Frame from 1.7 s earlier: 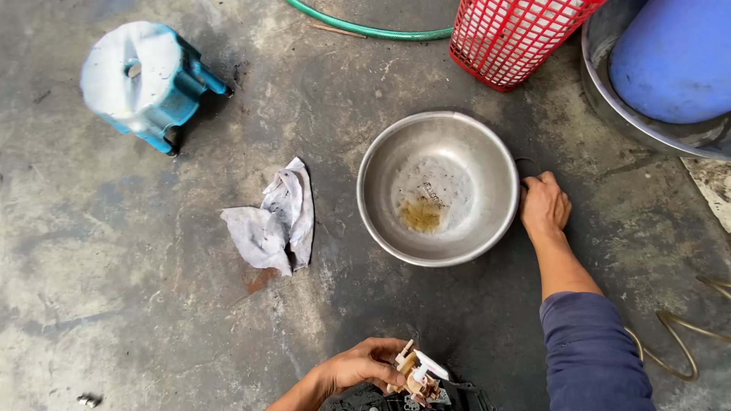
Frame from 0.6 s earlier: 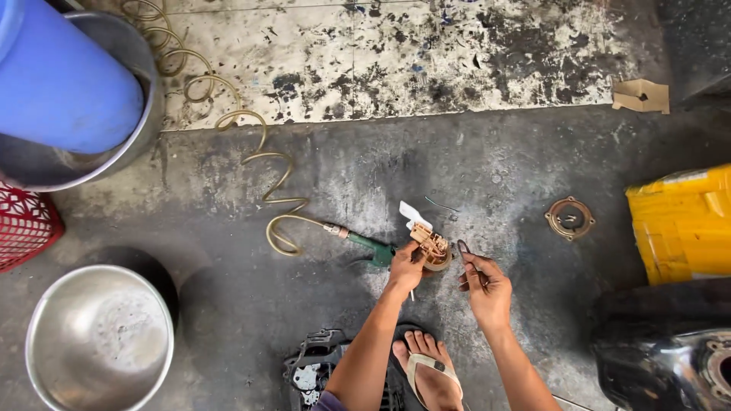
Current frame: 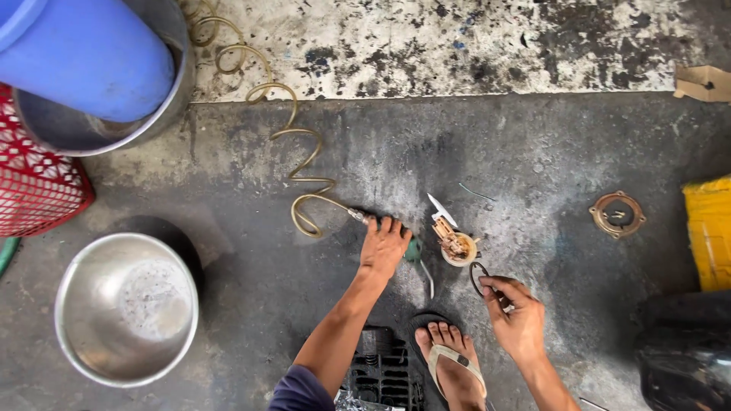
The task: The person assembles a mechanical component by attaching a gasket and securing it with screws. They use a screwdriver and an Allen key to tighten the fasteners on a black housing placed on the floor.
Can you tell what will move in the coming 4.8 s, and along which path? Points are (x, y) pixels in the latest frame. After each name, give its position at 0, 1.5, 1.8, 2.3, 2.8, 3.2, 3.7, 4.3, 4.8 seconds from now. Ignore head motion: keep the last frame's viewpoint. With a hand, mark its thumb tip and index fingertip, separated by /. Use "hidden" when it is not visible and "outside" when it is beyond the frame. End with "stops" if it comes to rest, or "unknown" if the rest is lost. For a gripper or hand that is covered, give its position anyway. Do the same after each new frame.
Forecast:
dark rubber O-ring gasket: (481, 281) (362, 326) (367, 329) (344, 304) (335, 307) (295, 295) (279, 288) (273, 308) (281, 299)
green air blow gun with coiled hose: (402, 242) (524, 339) (505, 327) (470, 350) (425, 346) (410, 330) (405, 341) (395, 323) (408, 329)
left hand: (389, 253)/(399, 234) (363, 325)/(364, 311) (366, 326)/(366, 316) (338, 300)/(339, 301) (320, 304)/(326, 284) (276, 279)/(293, 282) (275, 277)/(271, 268) (256, 287)/(302, 264) (269, 294)/(293, 278)
right hand: (486, 294)/(482, 281) (518, 370)/(529, 323) (513, 365)/(515, 332) (486, 377)/(475, 343) (443, 370)/(424, 338) (426, 354)/(415, 328) (420, 364)/(404, 336) (409, 346)/(397, 315) (430, 351)/(412, 322)

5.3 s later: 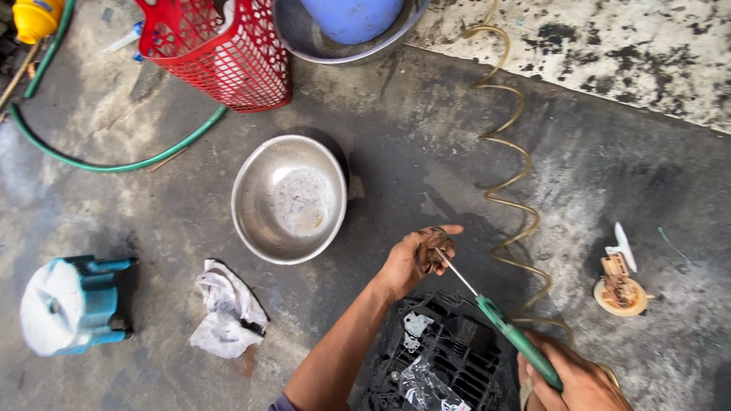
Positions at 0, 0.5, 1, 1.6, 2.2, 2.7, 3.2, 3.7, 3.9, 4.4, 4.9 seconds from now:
beige fuel pump assembly with white strainer: (619, 287) (619, 287) (615, 289) (617, 290) (623, 296) (611, 296) (604, 292) (599, 298) (597, 299) (593, 306) (596, 314)
dark rubber O-ring gasket: (431, 251) (498, 228) (622, 301) (640, 260) (626, 307) (621, 304) (618, 298) (625, 305) (624, 306) (619, 311) (610, 323)
green air blow gun with coiled hose: (517, 339) (460, 303) (439, 321) stops
left hand: (429, 231)/(460, 230) (496, 229)/(510, 223) (596, 297)/(595, 273) (623, 298)/(600, 278) (629, 322)/(618, 269) (632, 305)/(601, 280) (612, 288)/(590, 280) (602, 286)/(591, 280) (599, 285)/(589, 279) (585, 294)/(581, 297) (585, 296)/(584, 308)
right hand: (535, 373)/(529, 335) (478, 332)/(479, 290) (640, 326)/(637, 317) (651, 254)/(650, 253) (645, 313)/(651, 304) (629, 313)/(632, 305) (630, 308)/(634, 298) (643, 307)/(641, 297) (640, 307)/(643, 298) (640, 333)/(647, 305) (633, 337)/(632, 325)

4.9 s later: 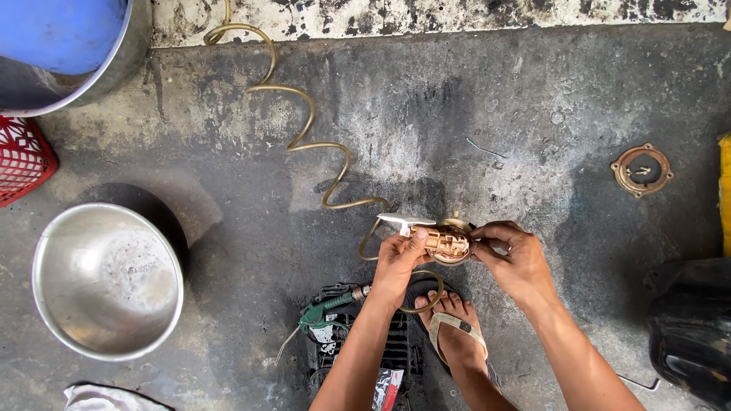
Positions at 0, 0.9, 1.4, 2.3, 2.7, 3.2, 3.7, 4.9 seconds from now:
beige fuel pump assembly with white strainer: (441, 242) (440, 273) (437, 278) (440, 283) (436, 284) (437, 279) (430, 278) (440, 284)
dark rubber O-ring gasket: (456, 242) (456, 275) (454, 280) (445, 277) (441, 283) (447, 274) (458, 266) (438, 286)
left hand: (426, 231)/(433, 237) (450, 284)/(446, 255) (459, 303)/(434, 246) (430, 295)/(433, 254) (455, 293)/(432, 256) (431, 289)/(424, 260) (438, 288)/(429, 254) (458, 327)/(433, 247)
right hand: (475, 247)/(473, 235) (469, 275)/(470, 254) (472, 277)/(466, 264) (469, 285)/(460, 266) (468, 293)/(456, 273) (469, 285)/(458, 267) (487, 285)/(489, 266) (464, 280)/(460, 261)

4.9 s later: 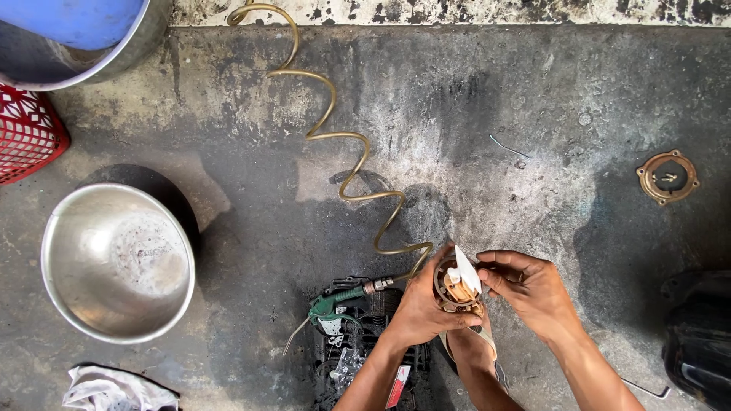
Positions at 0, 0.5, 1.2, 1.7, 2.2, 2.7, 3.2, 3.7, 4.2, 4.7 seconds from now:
beige fuel pump assembly with white strainer: (459, 283) (450, 273) (453, 268) (454, 267) (454, 268) (457, 268) (458, 266) (458, 266) (455, 275) (461, 298)
dark rubber O-ring gasket: (456, 284) (470, 280) (469, 273) (469, 265) (468, 268) (471, 267) (473, 267) (472, 266) (470, 269) (475, 281)
left hand: (477, 328)/(452, 244) (468, 304)/(440, 235) (466, 308)/(455, 254) (464, 298)/(443, 242) (448, 278)/(443, 245) (446, 280)/(450, 264) (455, 296)/(456, 270) (461, 291)/(457, 271) (447, 291)/(453, 269) (448, 298)/(454, 274)
right hand: (483, 280)/(478, 260) (494, 286)/(488, 261) (482, 297)/(484, 270) (478, 295)/(480, 283) (472, 300)/(473, 289) (500, 277)/(500, 262) (495, 281)/(495, 261) (478, 296)/(488, 255) (489, 292)/(491, 259) (495, 288)/(488, 269)

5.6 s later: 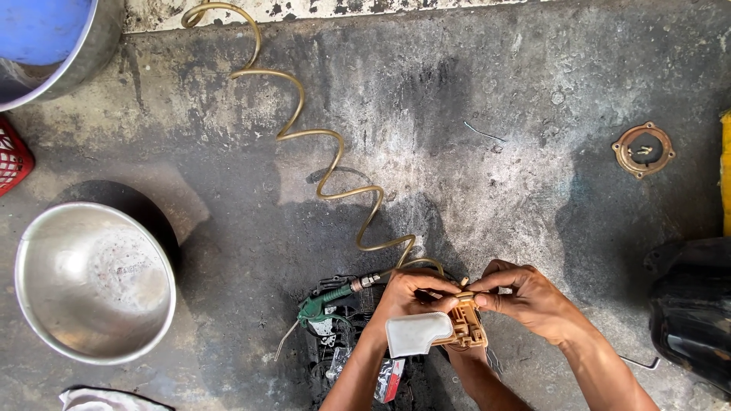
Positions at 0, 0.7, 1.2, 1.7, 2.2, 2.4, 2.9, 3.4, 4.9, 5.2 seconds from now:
beige fuel pump assembly with white strainer: (457, 322) (455, 318) (459, 322) (457, 316) (449, 306) (447, 301) (463, 293) (487, 339) outside outside
dark rubber O-ring gasket: (459, 295) (455, 291) (461, 293) (464, 291) (461, 287) (455, 280) (464, 270) (496, 328) hidden hidden
left hand: (453, 309)/(458, 292) (454, 298)/(450, 292) (453, 304)/(448, 295) (448, 294)/(438, 294) (440, 275)/(441, 259) (431, 271)/(432, 257) (442, 284)/(439, 250) (462, 338)/(486, 311) (670, 386)/(686, 390) outside
right hand: (476, 304)/(471, 295) (478, 300)/(467, 289) (479, 298)/(468, 289) (487, 297)/(479, 282) (482, 292)/(472, 271) (478, 307)/(468, 264) (484, 305)/(480, 256) (520, 333)/(513, 299) outside outside

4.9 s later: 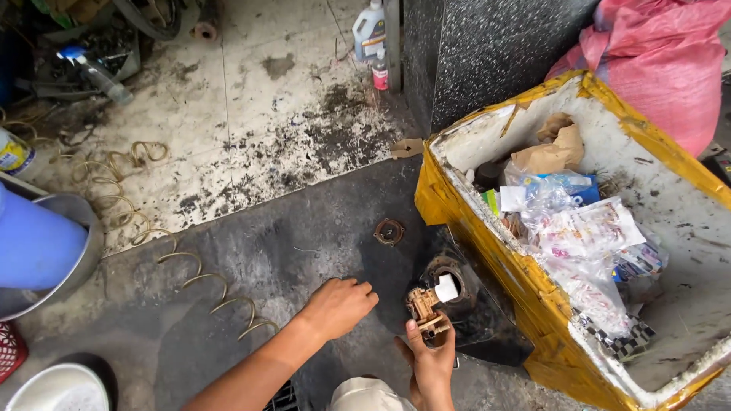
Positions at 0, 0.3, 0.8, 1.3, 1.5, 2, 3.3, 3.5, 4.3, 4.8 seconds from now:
beige fuel pump assembly with white strainer: (428, 312) (420, 283) (426, 282) (429, 280) (430, 278) (432, 268) (434, 268) (432, 266) (423, 268) (423, 268)
left hand: (355, 307)/(360, 305) (386, 305)/(397, 287) (403, 288)/(412, 279) (411, 293)/(415, 284) (413, 289)/(416, 280) (424, 271)/(422, 264) (430, 290)/(444, 275) (433, 290)/(429, 260) (401, 272)/(399, 252) (364, 245)/(370, 241)
right hand: (413, 326)/(431, 314) (414, 296)/(416, 291) (424, 315)/(433, 303) (435, 330)/(450, 313) (436, 325)/(451, 310) (461, 314)/(470, 302) (479, 323)/(481, 315) (481, 325)/(483, 316) (453, 312)/(456, 302) (462, 317)/(466, 307)

